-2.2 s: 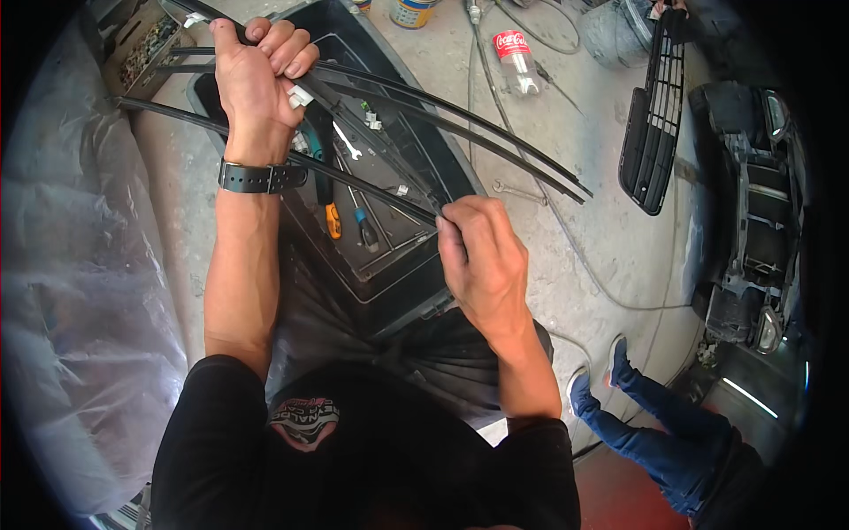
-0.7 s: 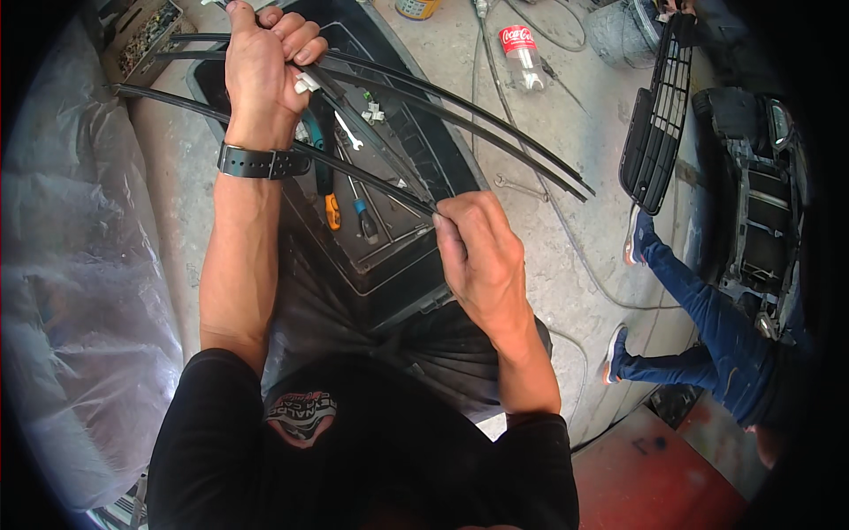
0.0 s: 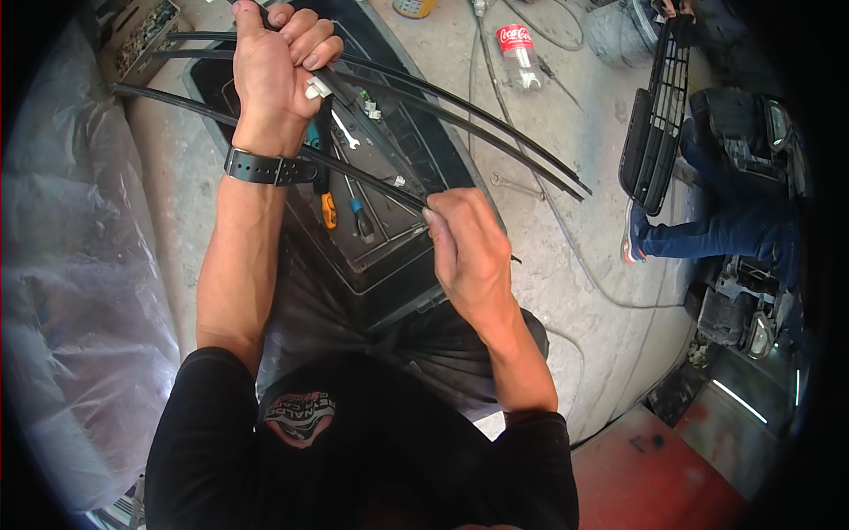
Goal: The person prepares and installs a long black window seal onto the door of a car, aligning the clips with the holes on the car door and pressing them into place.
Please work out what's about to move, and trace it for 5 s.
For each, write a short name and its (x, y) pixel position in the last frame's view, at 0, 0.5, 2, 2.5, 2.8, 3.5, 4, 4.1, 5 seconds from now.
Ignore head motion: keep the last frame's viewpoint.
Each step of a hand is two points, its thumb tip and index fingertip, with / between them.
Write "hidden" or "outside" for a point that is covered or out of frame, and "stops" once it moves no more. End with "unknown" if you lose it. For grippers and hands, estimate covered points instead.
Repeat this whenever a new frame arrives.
long black window seal with white clips: (336, 86) (324, 79) (351, 96) (364, 104) (343, 89) (334, 85) (330, 85) (328, 85) (312, 86)
left hand: (237, 4)/(274, 25) (217, 3)/(254, 23) (247, 2)/(293, 29) (271, 5)/(315, 33) (250, 2)/(284, 25) (255, 6)/(283, 25) (258, 6)/(285, 24) (253, 4)/(279, 23) outside/(257, 21)
right hand: (436, 218)/(436, 200) (438, 209)/(445, 197) (442, 202)/(422, 178) (433, 202)/(417, 166) (469, 188)/(443, 173) (448, 212)/(428, 198) (437, 225)/(421, 214) (434, 226)/(417, 218) (416, 233)/(406, 216)

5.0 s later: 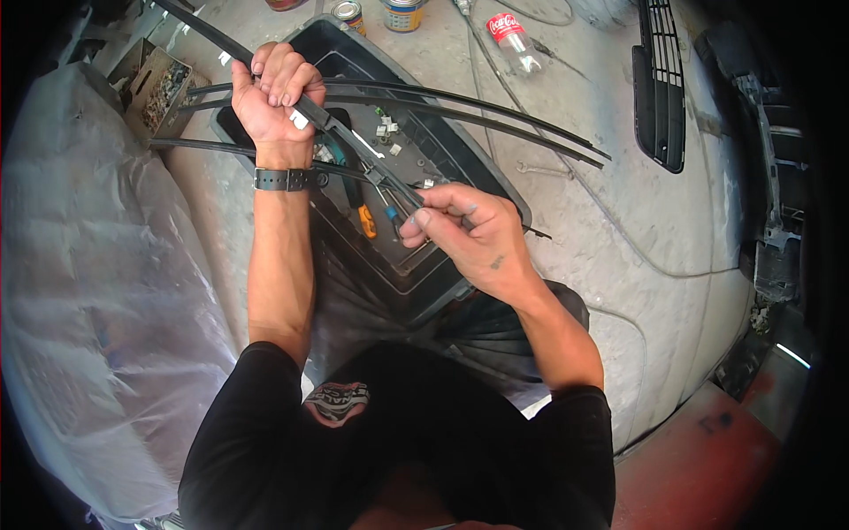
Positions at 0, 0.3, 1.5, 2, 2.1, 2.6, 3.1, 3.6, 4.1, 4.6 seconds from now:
long black window seal with white clips: (310, 111) (305, 116) (295, 87) (306, 109) (309, 111) (301, 113) (303, 115) (308, 113) stops
left hand: (232, 55)/(256, 70) (221, 57)/(245, 76) (219, 52)/(269, 53) (215, 65)/(253, 74) (209, 67)/(248, 77) (197, 72)/(236, 89) (184, 80)/(235, 91) (205, 70)/(251, 81) (212, 71)/(256, 83) (202, 76)/(243, 84)
right hand: (423, 216)/(413, 203) (418, 217)/(410, 205) (440, 182)/(426, 179) (448, 184)/(438, 167) (443, 185)/(440, 168) (440, 190)/(438, 168) (452, 177)/(444, 161) (449, 177)/(446, 166) (456, 176)/(448, 172) (455, 175)/(462, 160)

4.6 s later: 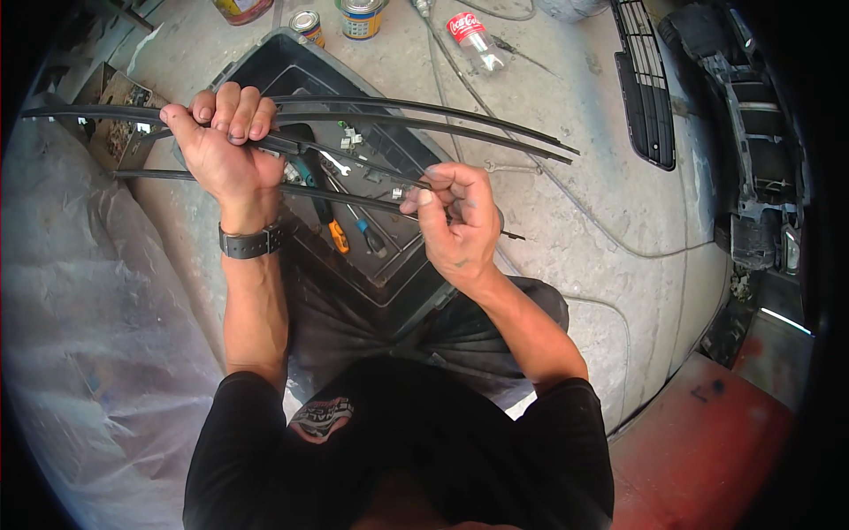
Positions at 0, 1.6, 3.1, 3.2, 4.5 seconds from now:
long black window seal with white clips: (276, 143) (279, 129) (706, 140) (711, 140) (658, 171)
left hand: (161, 108)/(204, 115) (204, 85)/(234, 96) (528, 252)/(487, 279) (528, 252)/(489, 279) (376, 87)/(423, 122)
right hand: (425, 189)/(432, 174) (415, 194)/(416, 175) (664, 195)/(611, 142) (663, 194)/(611, 147) (656, 164)/(634, 153)

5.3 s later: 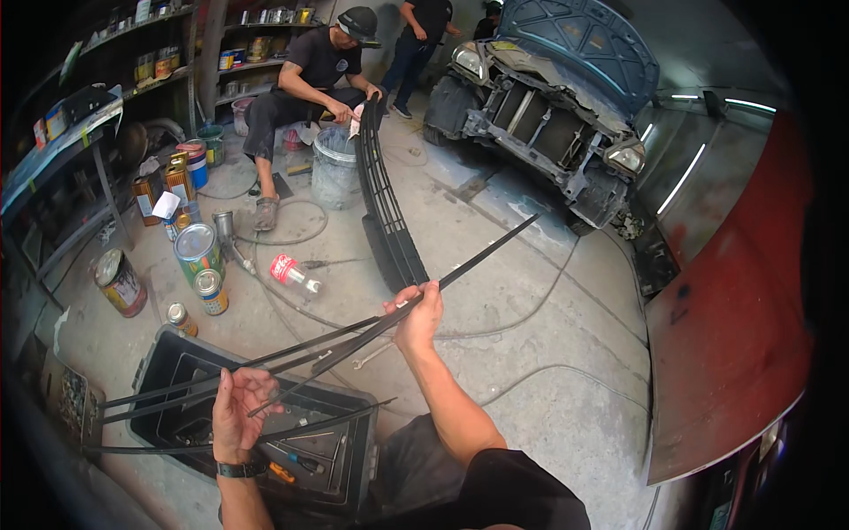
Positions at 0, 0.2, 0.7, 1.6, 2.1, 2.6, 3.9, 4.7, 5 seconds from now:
long black window seal with white clips: (415, 301) (411, 303) (408, 310) (381, 321) (386, 316) (391, 310) (371, 311) (353, 308) (354, 308)
left hand: (220, 369)/(261, 376) (226, 373)/(259, 374) (258, 374)/(284, 361) (260, 368)/(278, 358) (246, 361)/(260, 349) (247, 361)/(255, 348) (230, 359)/(238, 351) (223, 358)/(232, 368) (223, 358)/(232, 369)
right hand: (437, 281)/(419, 287) (439, 278)/(422, 283) (455, 276)/(443, 283) (455, 278)/(443, 287) (450, 274)/(441, 284) (450, 277)/(436, 280) (441, 273)/(423, 279) (394, 271)/(393, 288) (395, 271)/(396, 289)

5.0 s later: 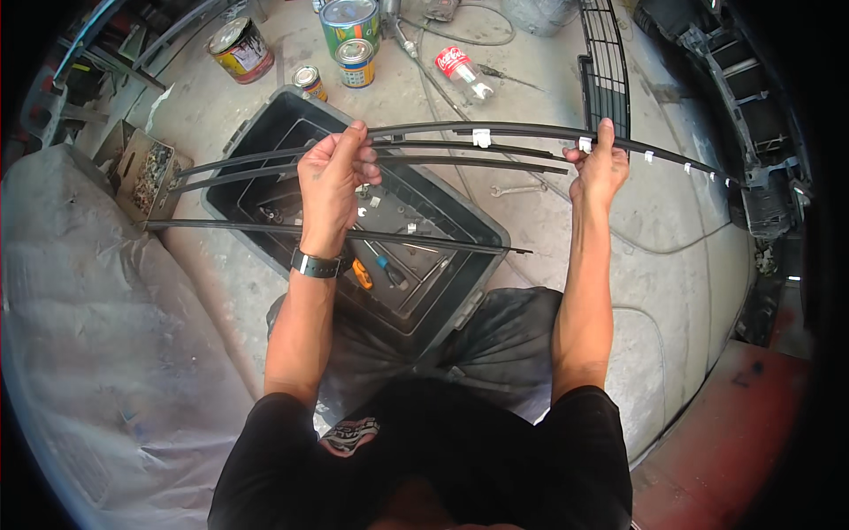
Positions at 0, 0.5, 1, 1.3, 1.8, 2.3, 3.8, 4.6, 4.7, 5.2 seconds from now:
long black window seal with white clips: (554, 131) (554, 133) (561, 132) (561, 132) (563, 134) (576, 130) (616, 137) (585, 132) (575, 127) (581, 131)
left hand: (358, 123)/(364, 141) (358, 125)/(367, 137) (337, 122)/(367, 136) (345, 127)/(372, 137) (355, 128)/(373, 137) (354, 128)/(375, 129) (327, 122)/(336, 126) (339, 121)/(356, 129) (332, 122)/(352, 131) (318, 124)/(338, 131)
right hand: (606, 120)/(595, 139) (606, 122)/(598, 142) (615, 125)/(604, 143) (618, 126)/(606, 144) (626, 132)/(612, 146) (633, 133)/(616, 141) (603, 120)/(589, 130) (616, 127)/(602, 141) (615, 124)/(600, 139) (603, 123)/(589, 136)

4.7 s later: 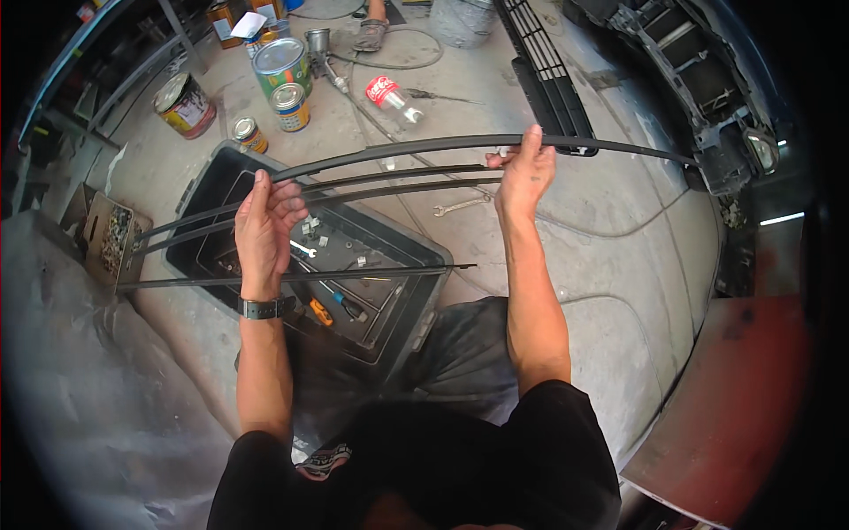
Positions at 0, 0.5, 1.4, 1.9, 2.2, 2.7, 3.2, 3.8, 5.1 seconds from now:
long black window seal with white clips: (494, 139) (502, 141) (500, 145) (477, 141) (478, 146) (475, 145) (475, 144) (493, 141) (494, 162)
left hand: (265, 176)/(285, 181) (254, 179)/(273, 183) (297, 177)/(295, 161) (297, 177)/(292, 165) (294, 178)/(292, 170) (286, 176)/(282, 169) (282, 173)/(278, 173) (273, 176)/(270, 178) (198, 236)/(205, 228)
right hand: (538, 126)/(527, 144) (526, 127)/(515, 143) (553, 134)/(541, 151) (550, 130)/(540, 151) (544, 133)/(535, 151) (540, 130)/(528, 148) (536, 127)/(531, 146) (538, 129)/(525, 149) (445, 148)/(455, 152)

